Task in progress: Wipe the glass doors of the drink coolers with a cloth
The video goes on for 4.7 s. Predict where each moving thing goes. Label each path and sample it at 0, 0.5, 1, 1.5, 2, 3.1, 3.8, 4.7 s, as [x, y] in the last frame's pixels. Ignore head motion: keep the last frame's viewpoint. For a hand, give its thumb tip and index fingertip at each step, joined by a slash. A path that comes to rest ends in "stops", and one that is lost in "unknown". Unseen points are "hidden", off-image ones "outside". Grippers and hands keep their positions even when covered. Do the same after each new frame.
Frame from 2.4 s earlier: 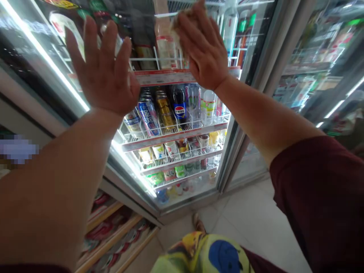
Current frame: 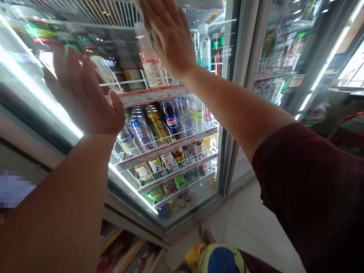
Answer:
beige cleaning cloth: hidden [146, 66] [151, 68] [161, 70] [139, 37] [175, 62] [167, 85] [172, 99]
left hand: [122, 100]/[87, 60] [102, 84]/[53, 57] [99, 85]/[50, 57] [106, 91]/[57, 56] [106, 88]/[58, 55] [106, 92]/[59, 56] [107, 92]/[60, 56] [108, 94]/[61, 56]

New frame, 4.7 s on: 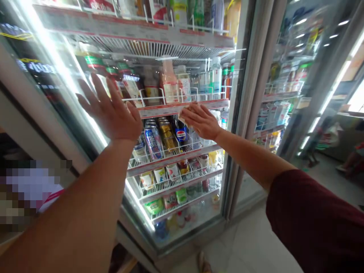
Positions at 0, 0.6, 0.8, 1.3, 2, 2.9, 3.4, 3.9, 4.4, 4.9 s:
beige cleaning cloth: [187, 114] [180, 82] [175, 87] [163, 98] [185, 66] [164, 76] [168, 100] [171, 100] [173, 90] [181, 76]
right hand: [193, 119]/[181, 110] [177, 88]/[166, 82] [170, 94]/[165, 86] [168, 105]/[154, 94] [177, 84]/[167, 67] [170, 86]/[154, 71] [178, 104]/[159, 96] [180, 105]/[161, 97] [183, 99]/[166, 88] [186, 91]/[171, 77]

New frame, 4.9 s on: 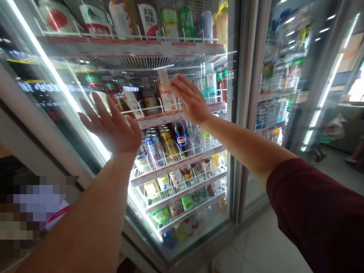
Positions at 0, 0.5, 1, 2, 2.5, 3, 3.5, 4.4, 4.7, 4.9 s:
beige cleaning cloth: [176, 85] [187, 75] [170, 87] [180, 94] [186, 96] [179, 103] [185, 109] [203, 85] [181, 100] [180, 88]
right hand: [182, 99]/[167, 87] [187, 85]/[175, 72] [174, 99]/[162, 82] [179, 108]/[165, 91] [183, 109]/[174, 89] [180, 119]/[166, 105] [195, 116]/[180, 107] [195, 99]/[187, 79] [187, 112]/[173, 99] [177, 105]/[166, 86]

